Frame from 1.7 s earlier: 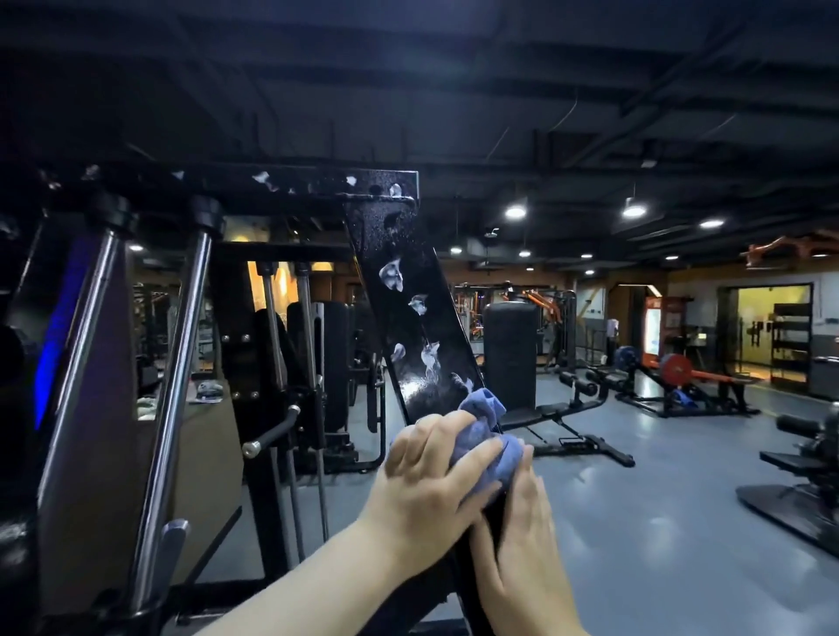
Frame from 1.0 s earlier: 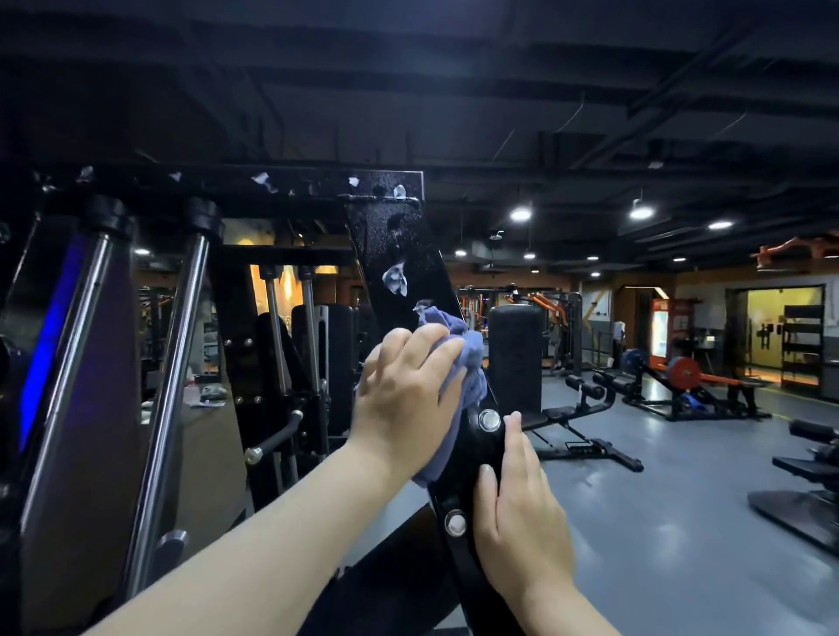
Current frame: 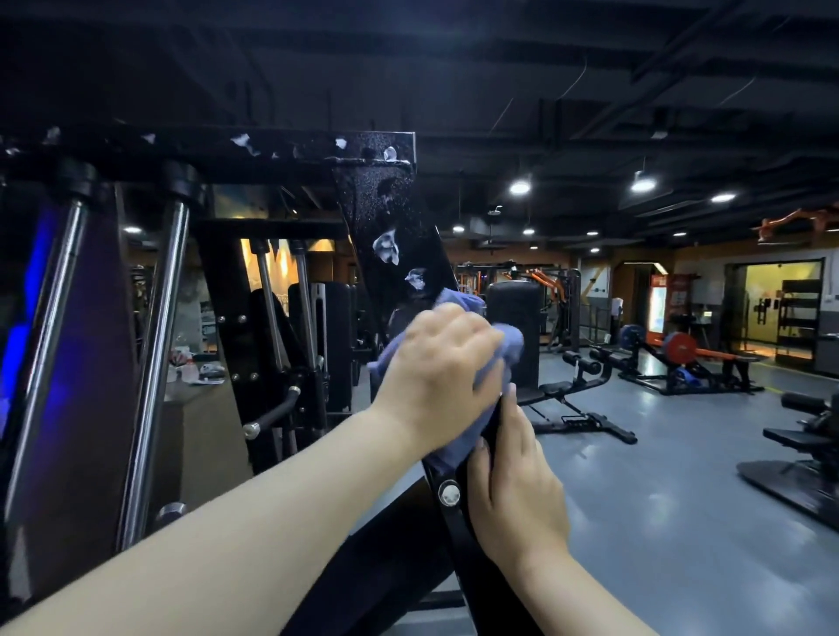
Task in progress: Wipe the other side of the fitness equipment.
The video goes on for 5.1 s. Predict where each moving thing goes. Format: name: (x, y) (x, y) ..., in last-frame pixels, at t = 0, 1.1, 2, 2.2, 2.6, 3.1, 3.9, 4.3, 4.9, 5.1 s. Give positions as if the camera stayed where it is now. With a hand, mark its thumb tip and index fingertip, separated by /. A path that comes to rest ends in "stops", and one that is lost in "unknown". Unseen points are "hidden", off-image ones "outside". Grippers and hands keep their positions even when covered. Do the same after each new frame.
blue cleaning cloth: (465, 361) (429, 330) (406, 312) (414, 317) (401, 305) (407, 293) (410, 291) (412, 252) (395, 205) (439, 136)
left hand: (489, 355)/(487, 348) (429, 317)/(434, 292) unknown
right hand: (478, 437)/(500, 378) (453, 380)/(483, 326) (420, 329)/(403, 281) (428, 305)/(414, 271) (406, 317)/(390, 283) (413, 298)/(405, 277) (419, 303)/(407, 268) (361, 282)/(358, 234) (420, 245)/(396, 197) (430, 164)/(431, 122)

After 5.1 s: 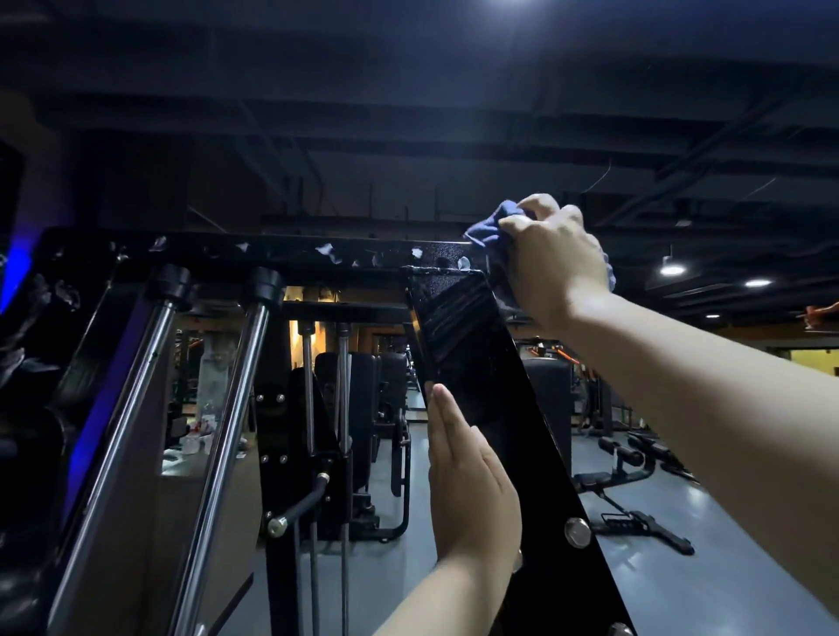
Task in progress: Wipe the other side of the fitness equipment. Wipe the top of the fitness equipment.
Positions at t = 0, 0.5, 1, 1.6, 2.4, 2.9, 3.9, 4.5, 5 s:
blue cleaning cloth: (518, 247) (466, 276) (466, 265) (456, 301) (433, 358) (462, 308) (495, 278) (434, 232) (444, 239)
left hand: (477, 433)/(434, 385) (459, 393)/(431, 345) (457, 394)/(428, 350) (449, 359)/(423, 308) (461, 322)/(437, 303) (469, 346)/(482, 310) (500, 292)/(517, 264) (436, 245)/(444, 217) (451, 258)/(456, 221)
right hand: (508, 272)/(509, 234) (461, 305)/(466, 249) (456, 297)/(469, 242) (428, 314)/(423, 290) (437, 282)/(425, 282) (493, 333)/(487, 294) (493, 343)/(504, 302) stops

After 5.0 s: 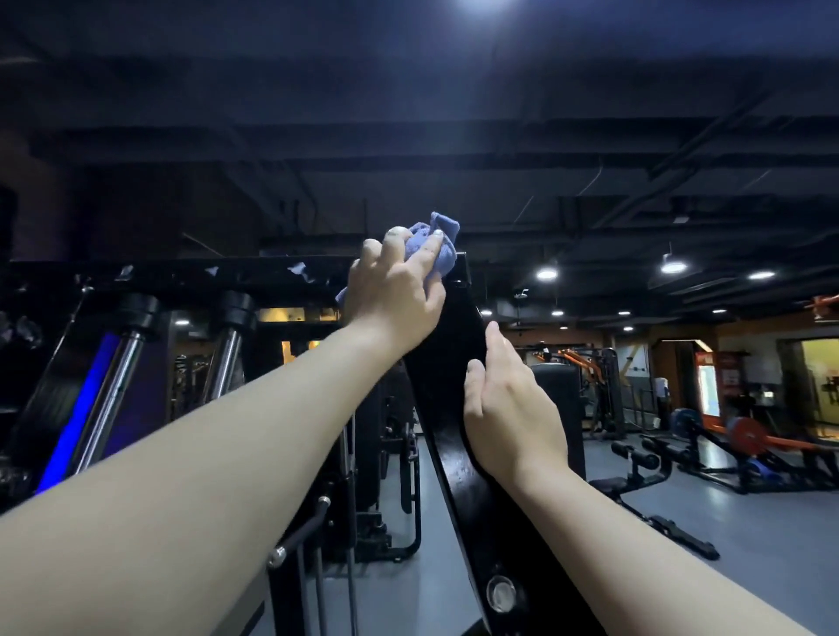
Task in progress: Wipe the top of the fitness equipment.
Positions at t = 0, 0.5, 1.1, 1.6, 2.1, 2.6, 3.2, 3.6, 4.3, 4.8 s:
blue cleaning cloth: (422, 256) (440, 308) (479, 375) (523, 454) (538, 469) (609, 604) outside outside outside (608, 600)
left hand: (430, 275)/(433, 237) (442, 339)/(445, 290) (484, 420)/(487, 361) (521, 513)/(539, 445) (528, 523)/(539, 452) outside/(620, 590) outside outside outside (577, 625)/(611, 575)
right hand: (478, 358)/(491, 315) (503, 464)/(529, 401) (527, 509)/(553, 446) outside/(606, 558) outside/(641, 628) outside outside outside outside outside

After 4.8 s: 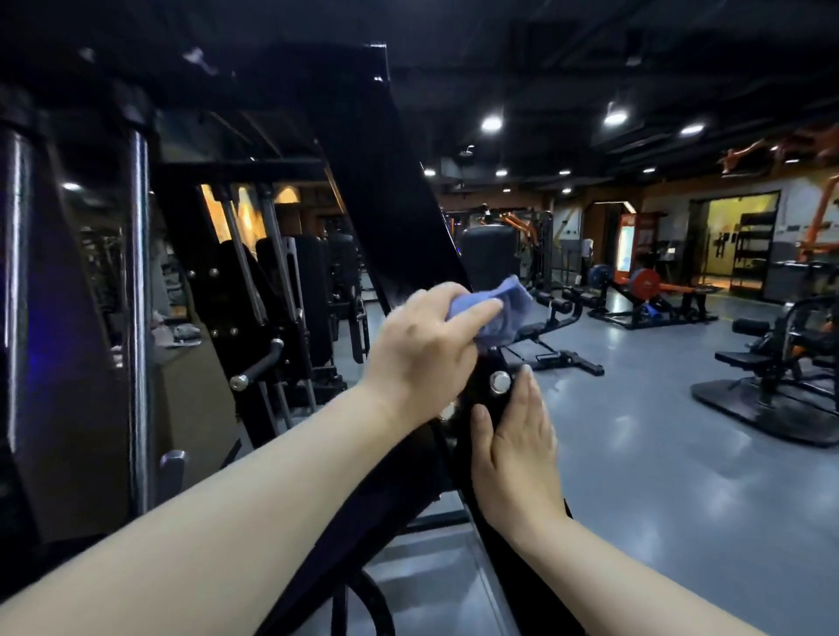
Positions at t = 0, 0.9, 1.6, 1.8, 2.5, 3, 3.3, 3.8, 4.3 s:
blue cleaning cloth: (482, 315) (409, 142) (291, 9) (209, 0) (134, 0) (212, 16) outside outside (249, 23)
left hand: (459, 331)/(487, 301) (400, 169)/(413, 133) (296, 41)/(289, 5) (213, 14)/outside (135, 3)/outside (212, 25)/outside (161, 15)/outside (132, 9)/outside (246, 44)/outside
right hand: (484, 404)/(527, 364) (382, 223)/(414, 176) (317, 72)/(318, 20) (315, 74)/(330, 28) (316, 83)/(331, 38) (315, 83)/(332, 37) (318, 86)/(333, 42) (319, 83)/(331, 32) (324, 81)/(338, 35)

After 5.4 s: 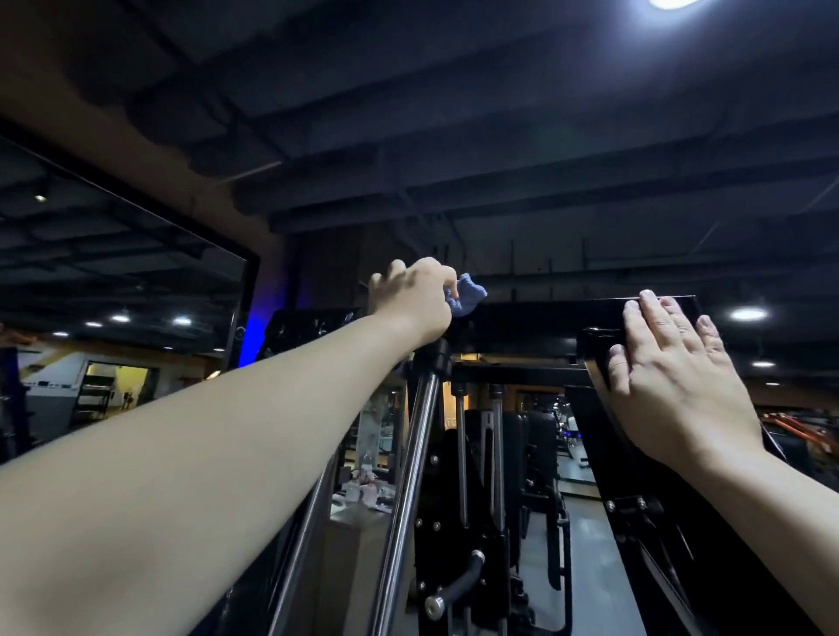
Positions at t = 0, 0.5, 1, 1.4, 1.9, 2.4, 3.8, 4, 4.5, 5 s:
blue cleaning cloth: (456, 296) (412, 301) (412, 305) (444, 307) (469, 299) (427, 324) (379, 288) (393, 311) (331, 315) (331, 316)
left hand: (435, 296)/(451, 300) (397, 301)/(415, 298) (401, 317)/(420, 299) (437, 322)/(459, 296) (469, 324)/(480, 293) (440, 290)/(432, 303) (367, 297)/(380, 294) (393, 336)/(391, 285) (318, 318)/(341, 303) (316, 325)/(345, 316)
right hand: (616, 351)/(634, 308) (544, 333)/(560, 300) (517, 336)/(541, 286) (517, 338)/(543, 287) (522, 338)/(543, 288) (506, 318)/(539, 279) (347, 344)/(395, 282) (389, 368)/(402, 302) (405, 340)/(415, 299) (398, 348)/(415, 298)

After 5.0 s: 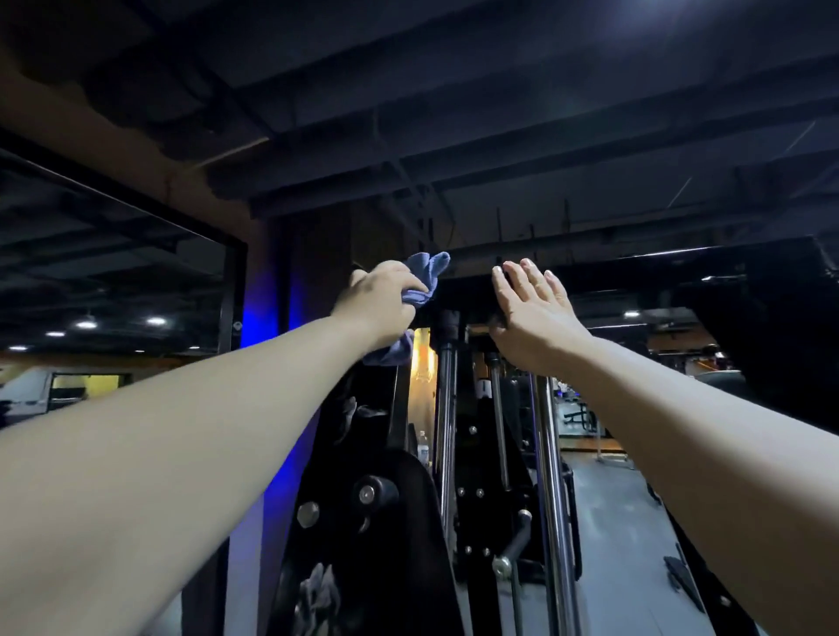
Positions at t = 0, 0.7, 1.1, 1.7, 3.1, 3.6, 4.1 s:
blue cleaning cloth: (413, 291) (379, 296) (365, 293) (383, 298) (365, 304) (350, 343) (396, 319)
left hand: (399, 302)/(426, 290) (381, 318)/(401, 305) (344, 316)/(374, 296) (363, 315)/(388, 283) (346, 316)/(362, 295) unknown
right hand: (493, 318)/(500, 264) (485, 321)/(504, 269) (457, 315)/(467, 268) (446, 312)/(462, 268) (440, 331)/(461, 282) (329, 272)/(361, 272) (394, 303)/(392, 289)

